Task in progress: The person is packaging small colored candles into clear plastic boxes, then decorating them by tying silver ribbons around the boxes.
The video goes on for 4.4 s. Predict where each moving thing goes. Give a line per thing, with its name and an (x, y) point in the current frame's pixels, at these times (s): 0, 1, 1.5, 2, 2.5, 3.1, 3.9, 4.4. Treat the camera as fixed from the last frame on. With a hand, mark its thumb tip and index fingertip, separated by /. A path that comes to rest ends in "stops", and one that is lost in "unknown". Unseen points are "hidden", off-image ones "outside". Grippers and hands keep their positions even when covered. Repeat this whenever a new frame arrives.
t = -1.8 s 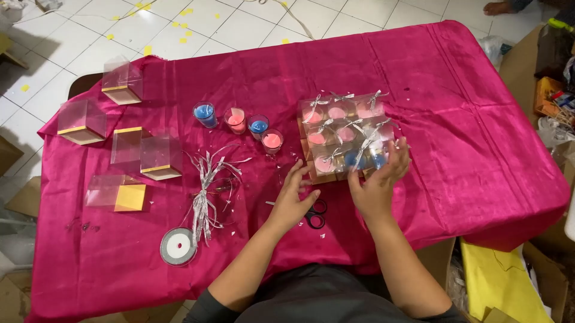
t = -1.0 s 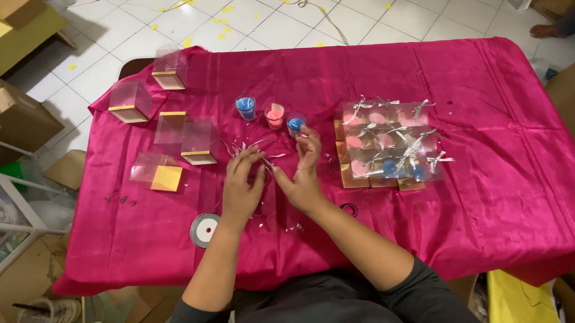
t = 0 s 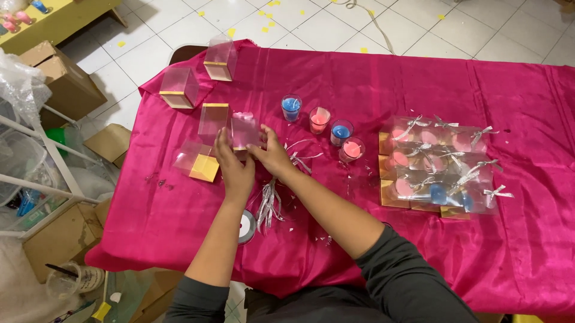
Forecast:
clear plastic box with gold base: (245, 133) (314, 164) (331, 175) (330, 182) stops
left hand: (251, 155)/(225, 128) (326, 188)/(295, 168) (333, 201)/(315, 163) (324, 197)/(323, 165) (323, 189)/(322, 163) (326, 195)/(314, 183) (330, 195)/(311, 181) (337, 205)/(323, 177)
right hand: (246, 147)/(261, 125) (336, 168)/(340, 142) (340, 177)/(351, 160) (333, 181)/(344, 180) (329, 183)/(331, 181) (333, 196)/(337, 200) (342, 193)/(339, 185) (340, 178)/(339, 177)

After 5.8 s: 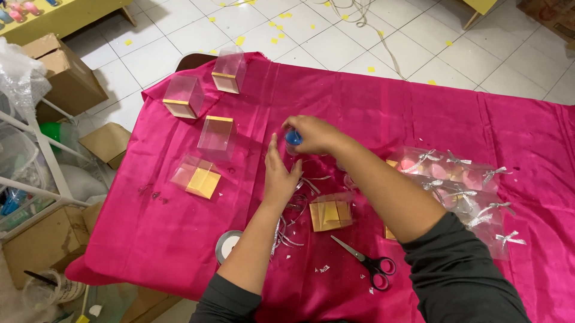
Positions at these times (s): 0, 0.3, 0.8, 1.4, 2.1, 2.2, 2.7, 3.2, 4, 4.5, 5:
blue candle in glass cup: (293, 141) (312, 158) (335, 174) (346, 184) (342, 190) (342, 189) (344, 187) (351, 201) stops
left hand: (301, 164)/(274, 137) (312, 172)/(299, 135) (332, 189)/(326, 149) (341, 196)/(335, 160) (341, 204)/(333, 172) (341, 203)/(333, 170) (344, 202)/(331, 164) (344, 208)/(352, 189) (349, 212)/(351, 185) stops
right hand: (293, 152)/(284, 129) (315, 163)/(305, 133) (345, 189)/(353, 157) (367, 192)/(362, 175) (342, 199)/(349, 187) (343, 198)/(349, 186) (358, 191)/(357, 174) (347, 198)/(351, 191) (361, 194)/(361, 191) (352, 195)/(354, 194) (359, 194)/(359, 193)

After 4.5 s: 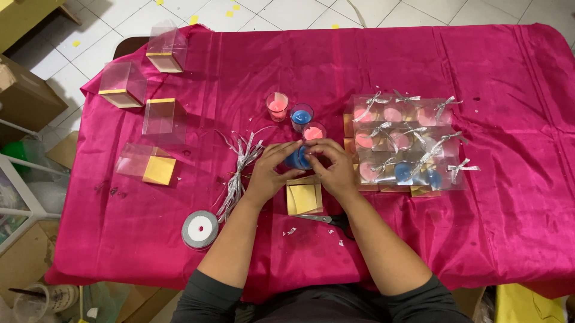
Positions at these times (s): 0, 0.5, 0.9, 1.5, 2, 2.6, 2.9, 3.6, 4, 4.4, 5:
clear plastic box with gold base: (305, 196) (305, 196) (305, 196) (305, 196) (305, 196) (305, 196) (305, 196) (305, 196) (305, 196) (305, 196) (291, 199)
blue candle in glass cup: (300, 158) (301, 158) (300, 156) (291, 150) (293, 151) (296, 151) (298, 155) (290, 148) (319, 134) (301, 187) (292, 191)
left hand: (305, 172)/(302, 144) (306, 175)/(301, 143) (305, 173)/(299, 140) (292, 163)/(286, 138) (292, 158)/(287, 142) (303, 167)/(291, 134) (302, 171)/(296, 140) (294, 163)/(292, 137) (278, 176)/(270, 148) (307, 223)/(291, 181) (305, 214)/(287, 185)
right hand: (306, 155)/(307, 153) (310, 151)/(311, 151) (316, 148)/(312, 145) (311, 158)/(299, 151) (326, 163)/(293, 159) (314, 149)/(307, 139) (314, 149)/(311, 146) (292, 163)/(297, 123) (330, 139)/(332, 110) (305, 202)/(300, 158) (294, 216)/(287, 167)

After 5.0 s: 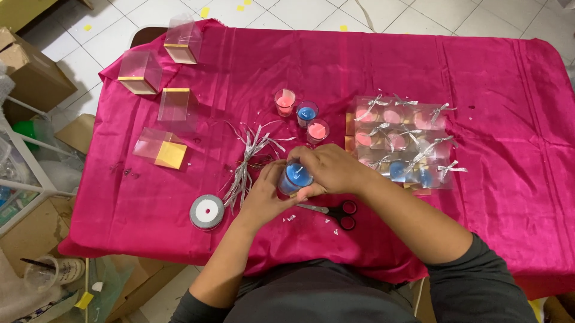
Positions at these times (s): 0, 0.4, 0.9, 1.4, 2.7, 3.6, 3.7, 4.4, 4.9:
clear plastic box with gold base: (295, 185) (303, 174) (306, 167) (307, 167) (308, 169) (309, 164) (308, 164) (314, 171) (315, 170)
blue candle in glass cup: (296, 179) (310, 158) (307, 157) (308, 157) (305, 165) (309, 164) (308, 164) (314, 169) (314, 169)
bundle of silver ribbon strips: (243, 167) (243, 167) (243, 167) (243, 167) (243, 167) (243, 167) (243, 167) (243, 167) (251, 157)
left hand: (305, 201)/(290, 174) (308, 193)/(294, 161) (309, 184)/(295, 150) (309, 185)/(297, 151) (310, 185)/(300, 150) (310, 184)/(307, 150) (307, 180)/(305, 154) (311, 172)/(306, 164) (255, 165)/(244, 151)
right hand: (296, 201)/(292, 157) (304, 177)/(303, 141) (301, 173)/(305, 143) (298, 166)/(316, 147) (318, 161)/(315, 153) (315, 176)/(316, 154) (319, 182)/(320, 166) (321, 168)/(323, 167) (324, 177)/(331, 168)

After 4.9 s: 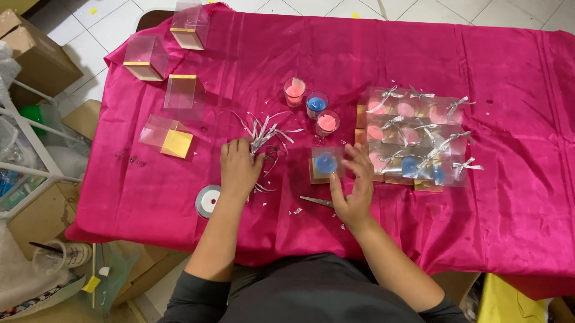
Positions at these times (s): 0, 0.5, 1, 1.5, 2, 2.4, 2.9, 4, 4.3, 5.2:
bundle of silver ribbon strips: (258, 148) (269, 156) (288, 167) (299, 168) (296, 169) (297, 171) (283, 173) (250, 153) stops
single silver ribbon strip: hidden hidden hidden hidden (322, 146) (327, 146) (349, 137) (315, 152) (305, 148) (314, 163)
left hand: (262, 157)/(251, 143) (273, 156)/(271, 150) (297, 170)/(291, 156) (308, 176)/(296, 159) (296, 167)/(293, 159) (301, 170)/(295, 161) (287, 175)/(281, 167) (317, 147)/(324, 148) (290, 131)/(296, 129) (274, 135)/(272, 134)
right hand: (333, 172)/(341, 162) (302, 193)/(290, 187) (316, 166)/(315, 150) (314, 158)/(320, 155) (328, 153)/(329, 154) (333, 145)/(334, 150) (372, 123)/(370, 128) (325, 182)/(322, 181) (346, 188)/(342, 188) (373, 206)/(369, 206)

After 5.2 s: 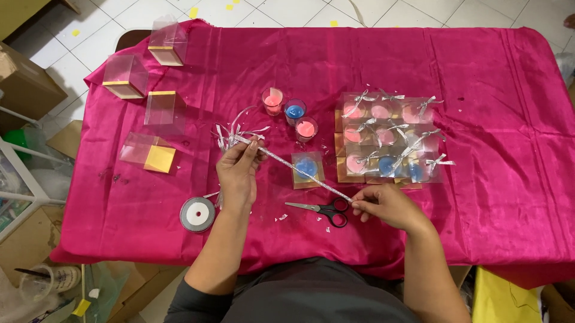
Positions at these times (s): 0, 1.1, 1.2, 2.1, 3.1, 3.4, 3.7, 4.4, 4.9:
single silver ribbon strip: (295, 169) (332, 177) (333, 181) (315, 178) (315, 180) (313, 166) (323, 172) (311, 171) (312, 172)
left hand: (254, 144)/(252, 143) (308, 179)/(303, 167) (301, 174)/(298, 166) (299, 164)/(303, 172) (304, 171)/(303, 169) (310, 164)/(312, 161) (296, 171)/(308, 152) (301, 149)/(306, 143) (303, 151)/(307, 145)
right hand: (355, 207)/(352, 207) (343, 159)/(343, 158) (338, 162)/(338, 161) (309, 178)/(320, 175) (320, 169)/(325, 162) (312, 167)/(313, 166) (316, 163)/(316, 166) (309, 161)/(308, 163) (309, 160)/(308, 164)

